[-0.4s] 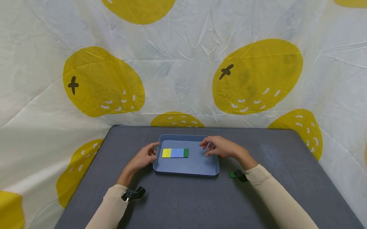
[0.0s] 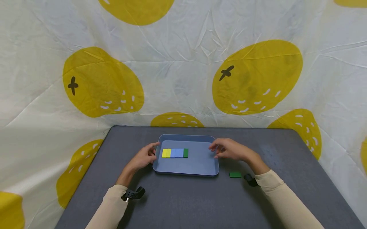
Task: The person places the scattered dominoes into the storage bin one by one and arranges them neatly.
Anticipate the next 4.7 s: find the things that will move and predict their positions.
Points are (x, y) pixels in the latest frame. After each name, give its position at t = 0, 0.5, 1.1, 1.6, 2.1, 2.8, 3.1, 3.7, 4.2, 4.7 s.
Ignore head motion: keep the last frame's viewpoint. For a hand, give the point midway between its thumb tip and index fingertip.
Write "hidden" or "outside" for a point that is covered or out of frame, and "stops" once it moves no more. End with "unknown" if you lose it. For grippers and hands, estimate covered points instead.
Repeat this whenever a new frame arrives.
green domino: (235, 175) (235, 175) (235, 175) (234, 175) (234, 173) (235, 170) (234, 170) (233, 169) (233, 168) (231, 166)
right hand: (216, 155) (225, 159) (232, 168) (236, 174) (237, 174) (239, 173) (237, 171) (237, 171) (236, 170) (234, 167)

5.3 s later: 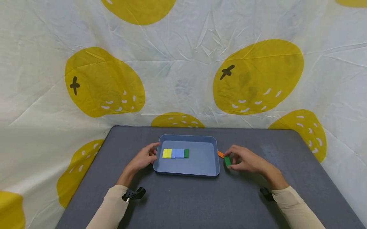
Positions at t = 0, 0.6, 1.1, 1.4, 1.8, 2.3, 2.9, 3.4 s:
green domino: (228, 162) (220, 156) (214, 152) (211, 151) (205, 150) (200, 150) (195, 149) hidden
right hand: (230, 163) (222, 158) (216, 154) (213, 153) (208, 152) (202, 152) (197, 151) unknown

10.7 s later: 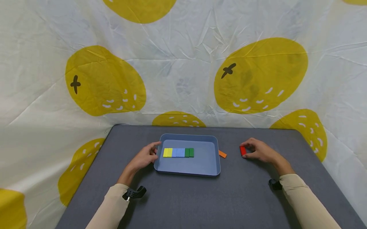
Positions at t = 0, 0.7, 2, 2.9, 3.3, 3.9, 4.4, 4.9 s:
red domino: (243, 151) (235, 146) (212, 144) (200, 147) (198, 149) (195, 151) stops
right hand: (246, 152) (238, 147) (214, 146) (202, 149) (200, 151) (198, 153) (199, 152) (206, 150)

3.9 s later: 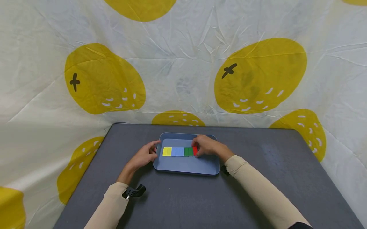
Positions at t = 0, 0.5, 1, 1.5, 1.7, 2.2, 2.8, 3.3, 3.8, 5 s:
right hand: (198, 153) (198, 152) (205, 150) (216, 150) (220, 149) (226, 150) (226, 153) (224, 155) (225, 156) (228, 154)

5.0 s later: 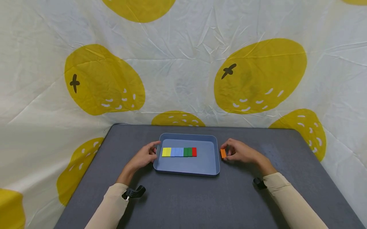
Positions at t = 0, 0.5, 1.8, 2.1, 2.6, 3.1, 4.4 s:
orange domino: (224, 153) (223, 151) (204, 150) (201, 150) (199, 151) (200, 151) hidden
right hand: (227, 155) (227, 152) (207, 151) (204, 151) stops

